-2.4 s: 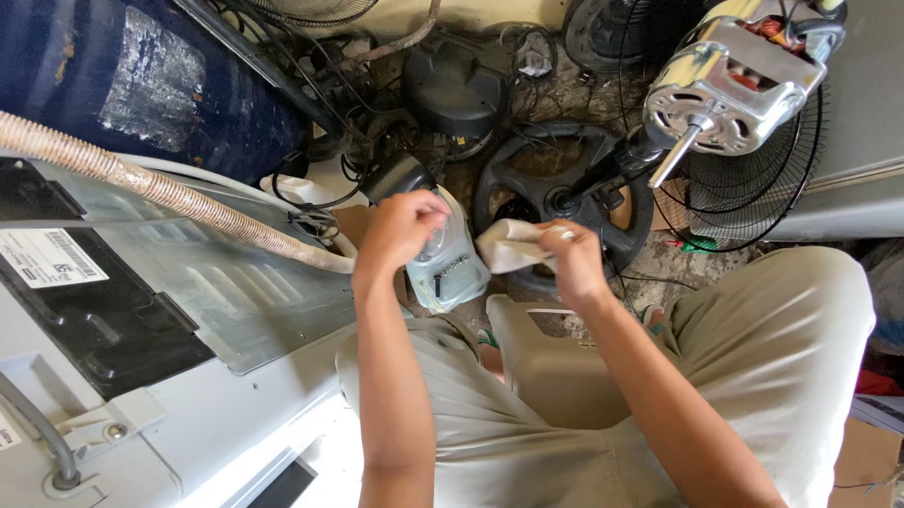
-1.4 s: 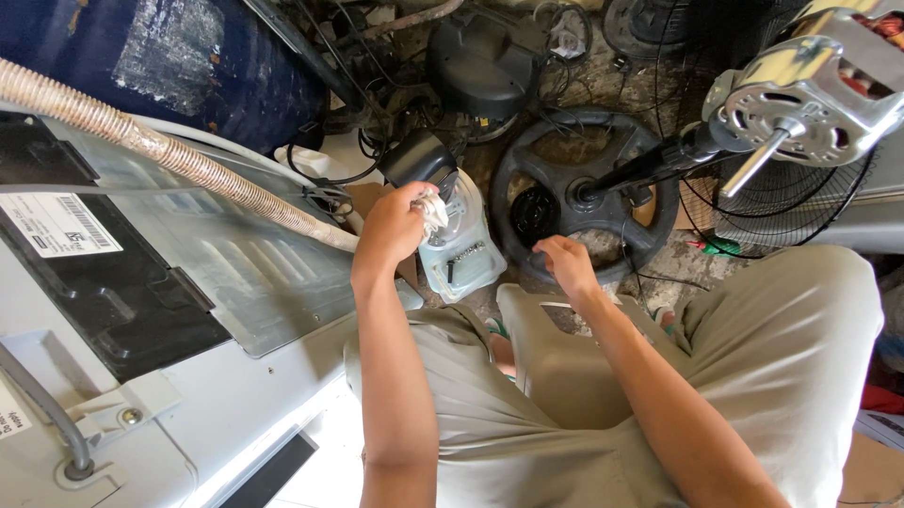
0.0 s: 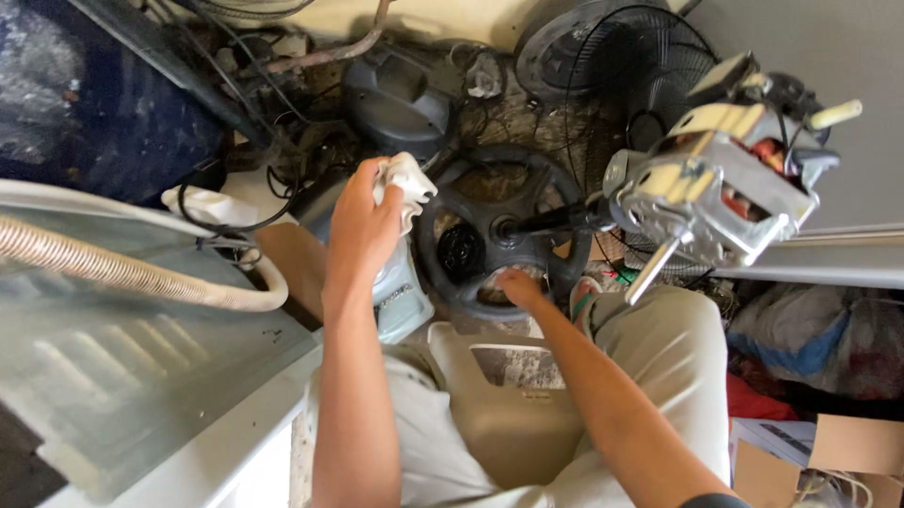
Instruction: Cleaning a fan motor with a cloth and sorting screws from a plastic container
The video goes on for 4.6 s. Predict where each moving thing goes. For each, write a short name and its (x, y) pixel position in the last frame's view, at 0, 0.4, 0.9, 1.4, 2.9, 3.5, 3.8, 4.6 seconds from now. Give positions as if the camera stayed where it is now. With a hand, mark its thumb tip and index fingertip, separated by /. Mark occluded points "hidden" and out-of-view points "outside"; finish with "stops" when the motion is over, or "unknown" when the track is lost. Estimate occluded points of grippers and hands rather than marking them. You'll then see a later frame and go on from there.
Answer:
white cloth: (407, 183) (408, 170) (384, 208) (379, 209) (395, 266) (352, 265) (373, 287) outside
round black motor cover plate: (460, 250) (460, 250) (460, 250) (461, 252) (432, 187) (470, 265) (478, 267) (522, 306)
left hand: (393, 190)/(395, 167) (392, 170)/(395, 147) (367, 216)/(371, 183) (359, 211)/(367, 180) (414, 240)/(412, 233) (351, 268)/(357, 252) (369, 289)/(378, 277) outside
right hand: (496, 280)/(496, 279) (477, 273)/(484, 257) (472, 280)/(479, 266) (472, 282)/(480, 271) (483, 231)/(484, 188) (481, 274)/(490, 255) (491, 277)/(502, 258) (505, 303)/(510, 297)

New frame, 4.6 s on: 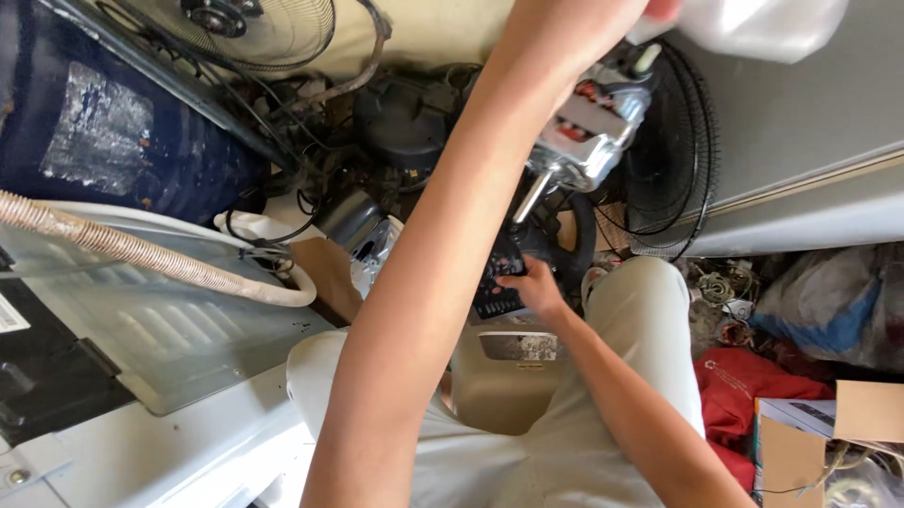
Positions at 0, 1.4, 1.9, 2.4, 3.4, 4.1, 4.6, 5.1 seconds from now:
white cloth: (749, 25) (628, 66) stops
round black motor cover plate: (501, 275) (338, 236) (319, 240) (326, 231) (475, 235) (483, 272) (496, 274) (487, 265)
metal fan motor on its pole: (593, 124) (593, 124) (593, 124) (593, 124) (593, 124) (592, 114) (589, 100) (582, 134)
red-handled screwdriver: hidden hidden hidden hidden (580, 214) (626, 195) (647, 168) (621, 201)
left hand: outside (298, 227)/(307, 228) (251, 248)/(276, 233) (272, 238)/(286, 227) (450, 203)/(448, 218) (461, 228)/(459, 233) (469, 236)/(455, 242) (460, 231)/(448, 240)
right hand: (495, 281)/(499, 275) (347, 243)/(340, 221) unknown

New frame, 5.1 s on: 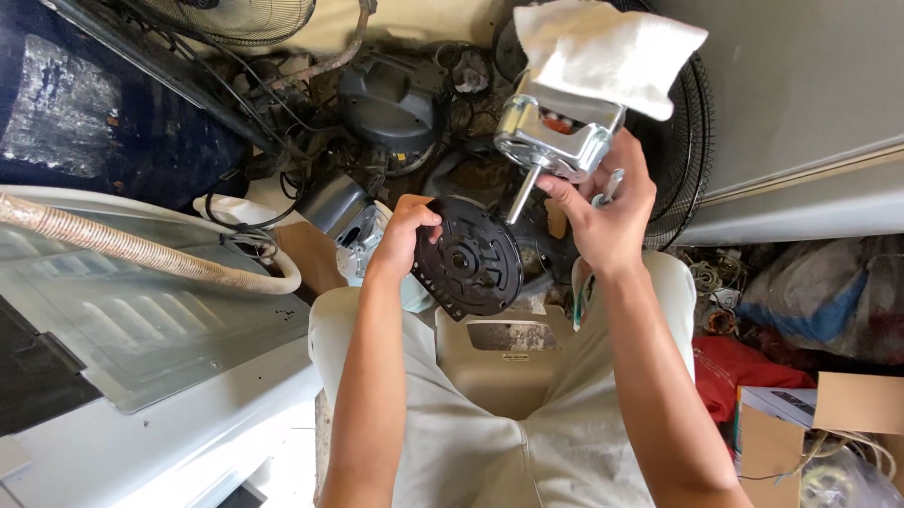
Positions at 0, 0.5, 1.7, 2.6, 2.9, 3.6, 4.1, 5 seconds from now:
white cloth: (607, 54) (605, 49) (574, 67) stops
round black motor cover plate: (468, 257) (451, 258) (465, 243) (472, 243) (471, 242) (508, 279) (521, 267) (429, 256)
metal fan motor on its pole: (562, 124) (544, 129) (544, 129) (546, 133) (544, 129) (556, 111) (564, 98) (553, 123)
red-handled screwdriver: (605, 195) (686, 139) (635, 190) (551, 231) (587, 240) (580, 190) (599, 156) (588, 221)
left hand: (439, 222)/(427, 231) (418, 223)/(409, 234) (455, 179)/(417, 211) (466, 185)/(445, 229) (460, 177)/(444, 222) (499, 170)/(494, 119) (508, 166)/(499, 119) (403, 180)/(409, 163)
right hand: (549, 180)/(606, 126) (642, 107)/(660, 61) (573, 203)/(683, 84) (509, 184)/(551, 144) (570, 198)/(619, 172) (573, 151)/(566, 154) (597, 132)/(568, 105) (565, 187)/(588, 154)

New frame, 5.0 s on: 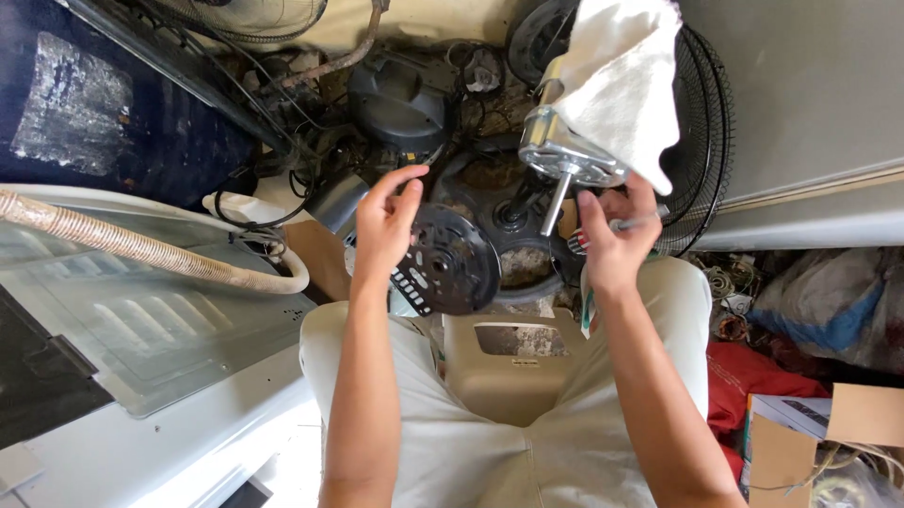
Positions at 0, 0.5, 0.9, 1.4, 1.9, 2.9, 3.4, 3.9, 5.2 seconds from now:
round black motor cover plate: (444, 262) (411, 258) (406, 258) (417, 258) (409, 259) (436, 238) (456, 246) (456, 250) (476, 254)
metal fan motor on its pole: (579, 134) (573, 126) (577, 125) (582, 166) stops
red-handled screwdriver: (607, 230) (545, 221) (555, 225) hidden hidden (484, 263) (497, 271) (494, 269) (502, 251)
clear plastic container of screws: (403, 301) (403, 301) (403, 301) (403, 301) (403, 301) (403, 301) (403, 301) (289, 251) (260, 291)
left hand: (419, 185)/(425, 168) (378, 189)/(386, 175) (368, 190)/(378, 179) (383, 187)/(391, 173) (376, 192)/(385, 186) (379, 251)/(384, 257) (418, 315)/(418, 307) (415, 289)/(418, 292) (415, 283)/(425, 277)
right hand: (584, 195)/(608, 161) (517, 170)/(537, 168) (519, 166)/(541, 147) (529, 196)/(543, 175) (552, 237)/(558, 224) (454, 251)/(461, 247) (469, 258)/(477, 257) (468, 258)/(476, 256) (469, 254)/(472, 263)

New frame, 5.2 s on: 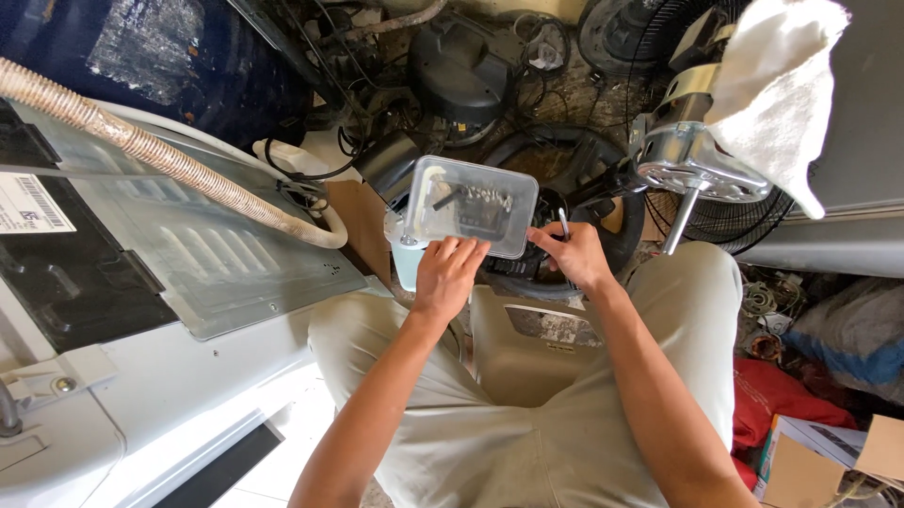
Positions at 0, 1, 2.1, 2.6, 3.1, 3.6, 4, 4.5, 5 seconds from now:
round black motor cover plate: (537, 233) (506, 226) (502, 179) (504, 182) (470, 149) (431, 133) (426, 128) (450, 128) (458, 130)
red-handled screwdriver: (565, 233) (571, 240) (587, 231) (590, 228) (576, 247) (594, 263) (584, 276) (519, 250) (529, 183)
clear plastic container of screws: (470, 206) (491, 227) (492, 271) (498, 279) (486, 245) (475, 210) (476, 208) (497, 197) (502, 200)
left hand: (471, 253)/(484, 248) (451, 222)/(456, 192) (440, 248)/(475, 210) (447, 252)/(483, 213) (431, 233)/(459, 186) (426, 213)/(433, 174) (423, 214)/(429, 160) (446, 221)/(446, 169) (452, 227)/(455, 173)
right hand: (531, 232)/(531, 241) (547, 228)/(558, 251) (567, 209)/(557, 184) (563, 202)/(562, 172) (581, 229)/(560, 209) (601, 242)/(569, 217) (580, 262)/(563, 239) (541, 245)/(528, 220) (539, 211)/(542, 172)

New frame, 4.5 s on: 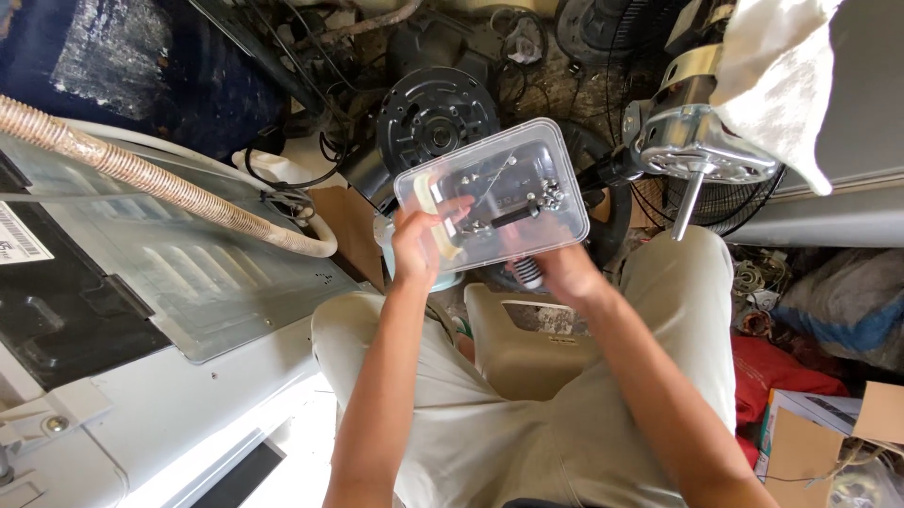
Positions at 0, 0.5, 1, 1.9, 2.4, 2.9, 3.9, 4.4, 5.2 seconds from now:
round black motor cover plate: (439, 127) (447, 129) (470, 144) (458, 141) (464, 136) (443, 136) (458, 138) stops
red-handled screwdriver: (517, 247) (524, 178) (502, 213) (488, 214) (467, 239) (456, 198) (468, 178) stops
clear plastic container of screws: (492, 195) (497, 197) (510, 211) (522, 202) (517, 184) (506, 189) (524, 207) (517, 199) (525, 205)
left hand: (441, 223)/(437, 169) (449, 228)/(447, 173) (457, 229)/(472, 188) (461, 239)/(459, 233) (466, 230)/(472, 179) (450, 235)/(446, 184) (464, 237)/(461, 172) (461, 228)/(459, 162) (469, 235)/(467, 168)
right hand: (539, 240)/(524, 215) (535, 205)/(535, 166) (524, 221)/(510, 205) (509, 219)/(499, 216) (495, 241)/(492, 225) (589, 222)/(583, 219) (530, 226)/(528, 231) (518, 207)/(504, 193) (511, 229)/(509, 224)

